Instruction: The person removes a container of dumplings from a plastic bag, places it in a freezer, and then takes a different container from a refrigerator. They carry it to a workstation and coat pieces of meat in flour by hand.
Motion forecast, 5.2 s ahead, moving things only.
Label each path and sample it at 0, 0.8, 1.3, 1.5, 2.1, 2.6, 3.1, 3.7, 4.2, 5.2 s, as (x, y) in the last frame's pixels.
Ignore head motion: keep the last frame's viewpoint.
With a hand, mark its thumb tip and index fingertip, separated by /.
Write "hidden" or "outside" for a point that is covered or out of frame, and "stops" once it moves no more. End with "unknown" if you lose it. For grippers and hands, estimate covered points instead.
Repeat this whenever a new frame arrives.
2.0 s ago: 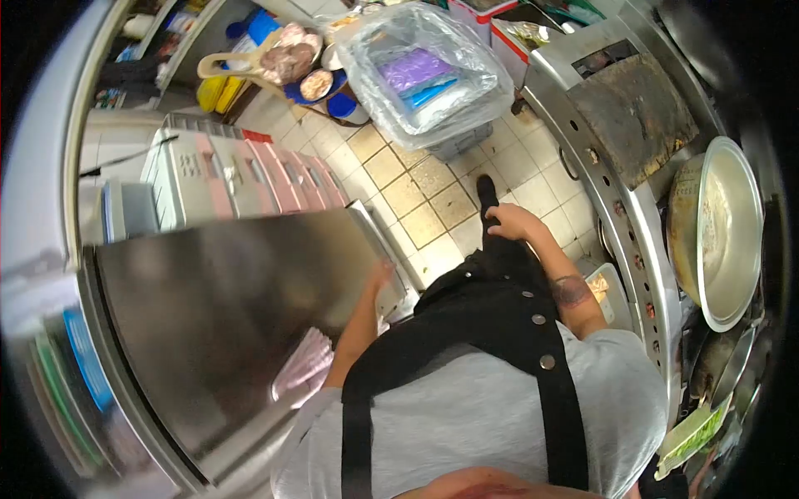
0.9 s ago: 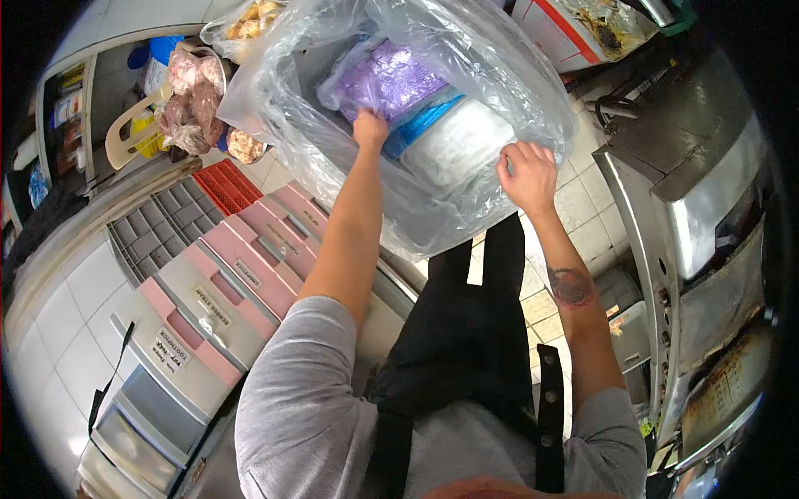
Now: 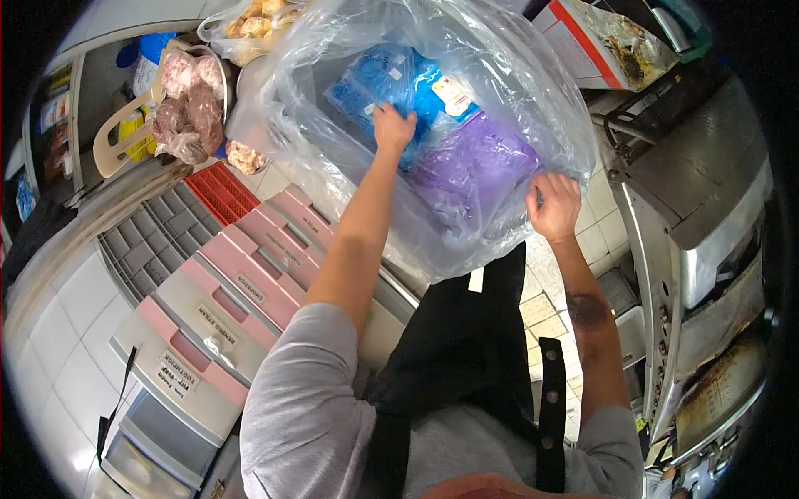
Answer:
blue-lidded dumpling container: (399, 97) (411, 101) (380, 129) (393, 161) (460, 244) (591, 360) (734, 315) (733, 322) stops
clear white dumpling container: (472, 161) (472, 161) (472, 161) (472, 161) (472, 161) (472, 161) (472, 161) (472, 161) (417, 133) (399, 136)
small clear plastic bag: (368, 90) (369, 89) (283, 124) (268, 149) (402, 259) (679, 398) hidden (750, 306) stops
left hand: (415, 118)/(391, 106) (378, 116)/(382, 126) (269, 98)/(266, 113) (240, 207)/(245, 220) (387, 356)/(387, 369) outside unknown
right hand: (535, 186)/(537, 187) (537, 191)/(542, 192) (540, 192)/(546, 193) (541, 191)/(548, 193) (527, 182)/(525, 172) (651, 357)/(652, 331) (691, 389)/(691, 379) (580, 245)/(584, 238) (546, 172)/(552, 175) (543, 157)/(549, 162)

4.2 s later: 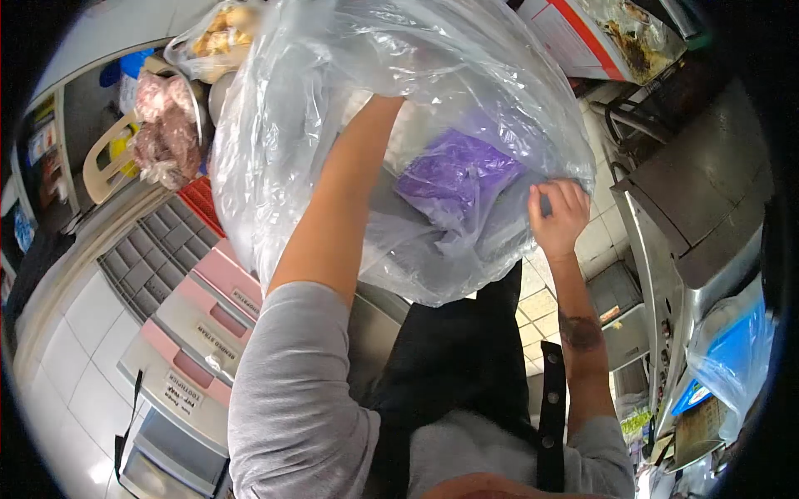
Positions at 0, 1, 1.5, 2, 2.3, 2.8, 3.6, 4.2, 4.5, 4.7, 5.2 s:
clear white dumpling container: (402, 135) (382, 140) (364, 175) (364, 198) (341, 229) (469, 333) outside outside hidden hidden hidden
left hand: (404, 95)/(401, 79) (368, 107)/(370, 87) (342, 170)/(345, 149) (335, 201)/(350, 178) (311, 231)/(327, 210) outside outside outside outside outside outside
right hand: (536, 187)/(542, 190) (531, 170)/(538, 177) (512, 159)/(519, 161) (495, 151)/(502, 153) (494, 153)/(502, 154) (584, 252)/(559, 226) (558, 461)/(521, 431) outside unknown

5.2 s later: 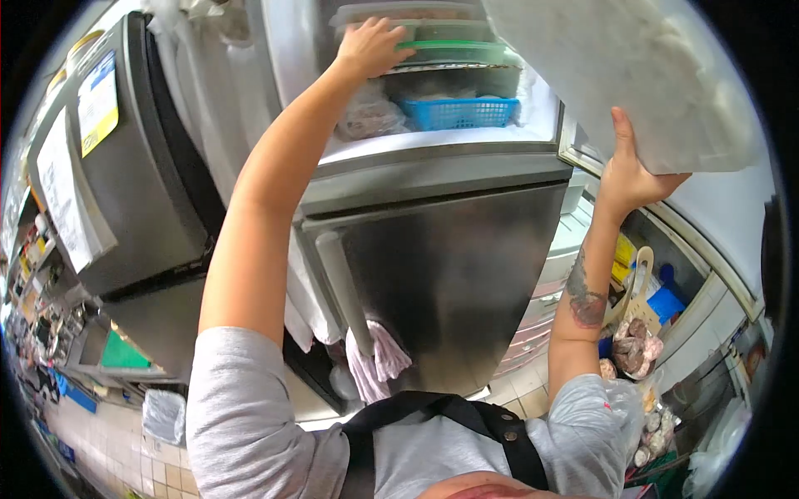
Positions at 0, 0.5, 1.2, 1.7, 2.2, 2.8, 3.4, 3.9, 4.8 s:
clear white dumpling container: (624, 75) (550, 45) (389, 53) (412, 54) (423, 55) (433, 56) stops
green-lidded container: (443, 52) (432, 21) (398, 15) (423, 32) (414, 34) (402, 38) (426, 36) (407, 35) (407, 39)
left hand: (414, 47)/(402, 29) (404, 11)/outside (391, 6)/outside (408, 31)/(410, 25) unknown
right hand: (612, 103)/(670, 126) (560, 85)/(617, 90) (442, 53)/(444, 29) (443, 45)/(459, 19) unknown

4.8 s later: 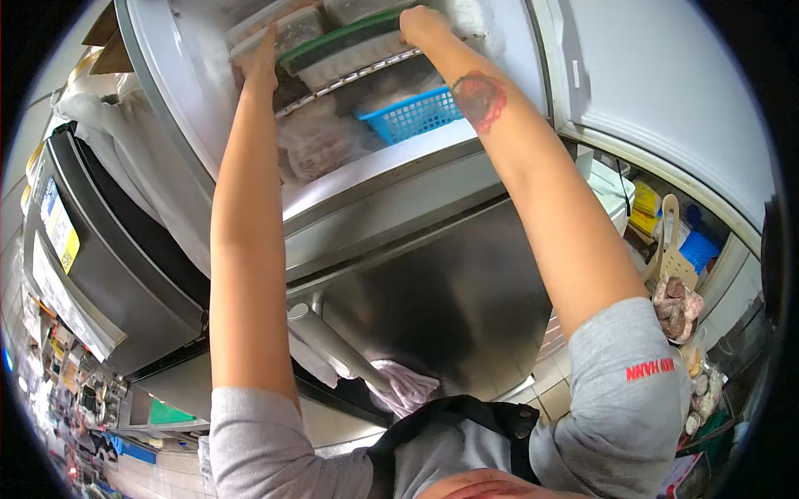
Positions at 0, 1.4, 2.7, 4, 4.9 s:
left hand: (281, 26)/(237, 69) (470, 8)/outside unknown
right hand: (399, 33)/(415, 26) (567, 476)/(572, 474) outside unknown

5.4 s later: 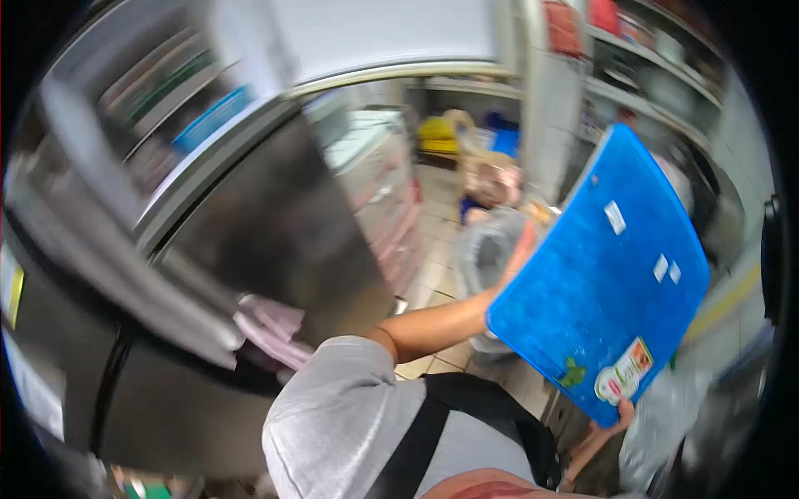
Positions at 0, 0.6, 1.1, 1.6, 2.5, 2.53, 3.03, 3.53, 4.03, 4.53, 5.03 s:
blue-lidded dumpling container: (605, 274) (336, 237) (272, 205) (210, 102) (252, 9) (250, 10) (176, 54) (179, 65) (154, 69) (165, 64) (162, 64)
green-lidded container: (169, 85) (169, 85) (169, 85) (169, 85) (163, 59) (163, 59) hidden hidden hidden (148, 57) (146, 59)
small clear lidded food tub: (135, 85) hidden hidden hidden hidden hidden hidden hidden hidden (122, 61) (105, 74)
left hand: (542, 292)/(561, 278) (317, 262)/(338, 248) (242, 228)/(259, 208) (171, 107)/(135, 109) (140, 77)/(144, 54) (139, 75)/(145, 52) (128, 67)/(134, 44) (126, 61)/(136, 39) (122, 65)/(130, 40) (123, 70)/(118, 50) (138, 57)/(119, 79)
right hand: (623, 399)/(618, 376) (461, 285)/(437, 267) (438, 136)/(410, 117) (281, 69)/(295, 35) (239, 22)/outside (238, 24)/outside (212, 32)/(233, 3) (218, 40)/(215, 30) (171, 49)/(158, 36) (171, 55)/(173, 36) (176, 54)/(179, 43)

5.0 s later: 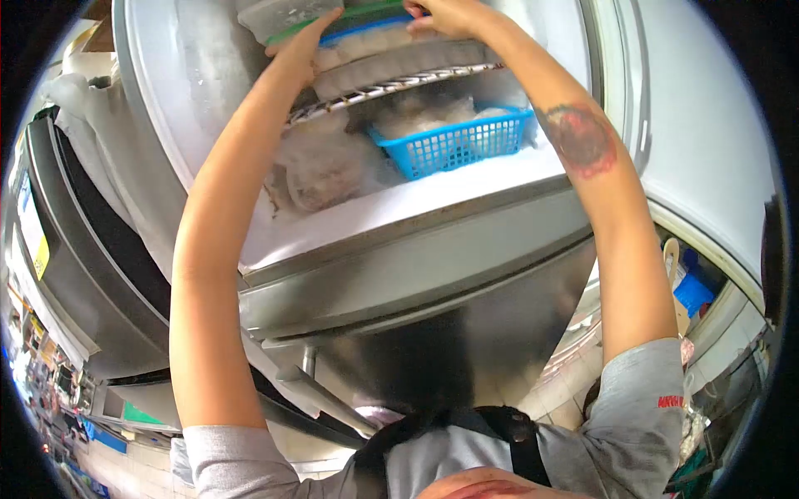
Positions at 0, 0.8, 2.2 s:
blue-lidded dumpling container: (381, 37) (401, 37) (381, 43)
small clear lidded food tub: (285, 15) (293, 4) (310, 2)
left hand: (335, 8)/(305, 31) (343, 23)/(263, 46) (322, 7)/(259, 34)
right hand: (411, 32)/(419, 16) (412, 41)/(414, 11) outside

